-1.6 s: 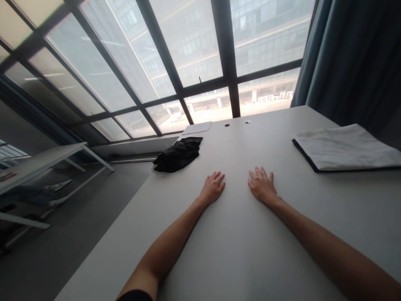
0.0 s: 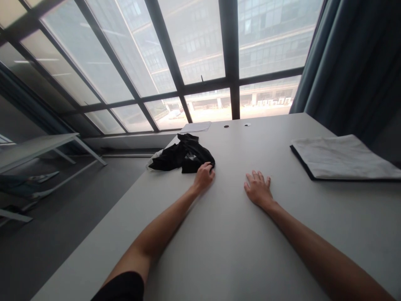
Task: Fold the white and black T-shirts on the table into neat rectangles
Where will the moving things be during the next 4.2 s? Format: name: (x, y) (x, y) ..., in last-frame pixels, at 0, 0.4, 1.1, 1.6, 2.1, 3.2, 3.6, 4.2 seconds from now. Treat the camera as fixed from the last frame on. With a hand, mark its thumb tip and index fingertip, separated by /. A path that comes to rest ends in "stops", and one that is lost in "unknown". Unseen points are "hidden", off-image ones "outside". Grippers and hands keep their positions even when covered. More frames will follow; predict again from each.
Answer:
black Nike T-shirt: (195, 153) (217, 161) (235, 177) (234, 190) (235, 190) (235, 191) (235, 192) (244, 183)
left hand: (212, 170)/(214, 166) (221, 173)/(224, 167) (237, 197)/(246, 189) (222, 176)/(222, 168) (222, 177)/(221, 169) (215, 169)/(214, 166) (222, 176)/(219, 172) (213, 172)/(215, 170)
right hand: (247, 183)/(247, 174) (247, 178)/(243, 172) (250, 177)/(247, 174) (250, 181)/(249, 175) (250, 181)/(249, 174) (257, 177)/(258, 176) (245, 190)/(251, 189) (256, 187)/(260, 186)

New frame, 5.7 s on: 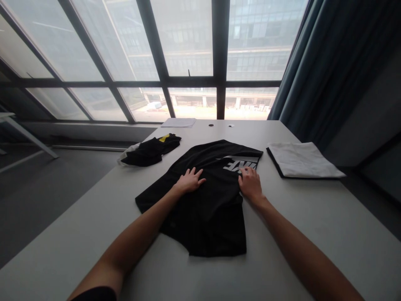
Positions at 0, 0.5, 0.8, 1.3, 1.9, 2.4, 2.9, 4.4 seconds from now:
black Nike T-shirt: (210, 193) (216, 205) (218, 211) (218, 211) (218, 211) (219, 211) (218, 211) (214, 220)
left hand: (204, 179)/(201, 169) (201, 182)/(203, 179) (191, 165)/(191, 160) (189, 167)/(191, 164) (196, 166)/(198, 166) (194, 165)/(195, 162) (192, 164)/(190, 160) (198, 162)/(198, 158)
right hand: (239, 176)/(239, 170) (239, 181)/(239, 182) (239, 180)/(240, 180) (241, 177)/(241, 179) (241, 178)/(241, 178) (241, 178)/(241, 177) (240, 178)/(240, 177) (244, 189)/(247, 189)

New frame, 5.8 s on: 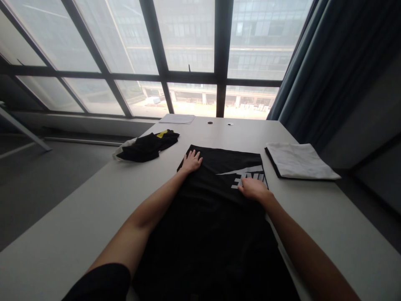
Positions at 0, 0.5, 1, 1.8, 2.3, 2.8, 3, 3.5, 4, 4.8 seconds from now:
black Nike T-shirt: (211, 217) (215, 206) (217, 203) (215, 200) (218, 200) (217, 199) (215, 202) (215, 202) (217, 203) (217, 196)
left hand: (202, 159)/(200, 153) (203, 162)/(201, 153) (194, 221)/(197, 201) (177, 223)/(185, 214) (125, 204)/(126, 197) (187, 221)/(193, 204) (185, 221)/(189, 205) (183, 217)/(187, 203) (184, 217)/(188, 204) (188, 224)/(195, 206)
right hand: (239, 187)/(242, 185) (236, 183)/(239, 172) (240, 204)/(237, 192) (261, 216)/(256, 212) (296, 200)/(290, 203) (260, 207)/(259, 192) (260, 210)/(260, 197) (280, 199)/(286, 207) (280, 207)/(280, 205) (256, 215)/(253, 197)

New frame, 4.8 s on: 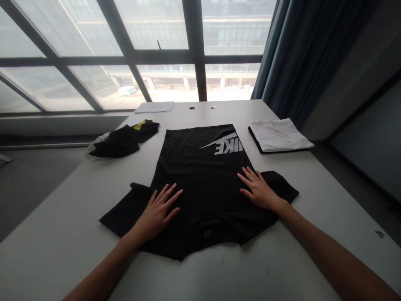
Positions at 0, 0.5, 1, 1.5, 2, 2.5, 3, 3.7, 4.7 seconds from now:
left hand: (178, 208)/(182, 191) (188, 224)/(198, 205) (186, 223)/(195, 203) (178, 205)/(180, 187) (184, 193)/(187, 178) (195, 161)/(201, 158) (168, 144)/(173, 141) (176, 128)/(181, 127) (180, 127)/(184, 126)
right hand: (241, 189)/(237, 174) (242, 185)/(238, 172) (243, 186)/(237, 175) (234, 194)/(232, 179) (235, 186)/(230, 173) (218, 163)/(212, 163) (230, 139)/(225, 138) (227, 122)/(218, 124) (240, 119)/(234, 117)

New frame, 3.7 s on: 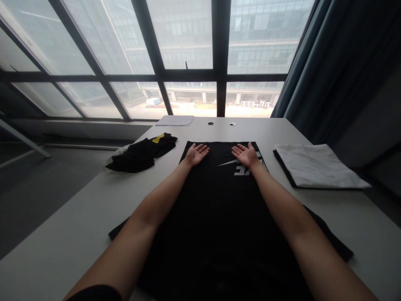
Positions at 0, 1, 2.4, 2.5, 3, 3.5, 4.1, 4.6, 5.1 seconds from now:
left hand: (195, 144)/(200, 144) (199, 143)/(203, 142) (219, 255)/(227, 229) (218, 259)/(227, 231) (218, 272)/(234, 246) (218, 270)/(232, 239) (210, 239)/(221, 227) (209, 234)/(216, 216) (213, 240)/(220, 221)
right hand: (251, 143)/(240, 143) (266, 139)/(258, 137) (244, 225)/(238, 208) (241, 237)/(234, 218) (246, 234)/(239, 214) (242, 267)/(229, 234) (245, 242)/(234, 224) (246, 240)/(236, 222) (247, 238)/(236, 221)

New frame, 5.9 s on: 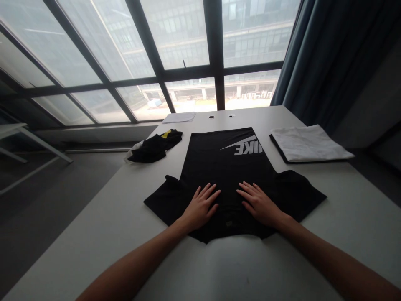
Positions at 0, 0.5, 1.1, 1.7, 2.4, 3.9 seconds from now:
right hand: (244, 201)/(235, 191) (243, 202)/(236, 191) (244, 198)/(240, 184) (246, 196)/(244, 182) unknown

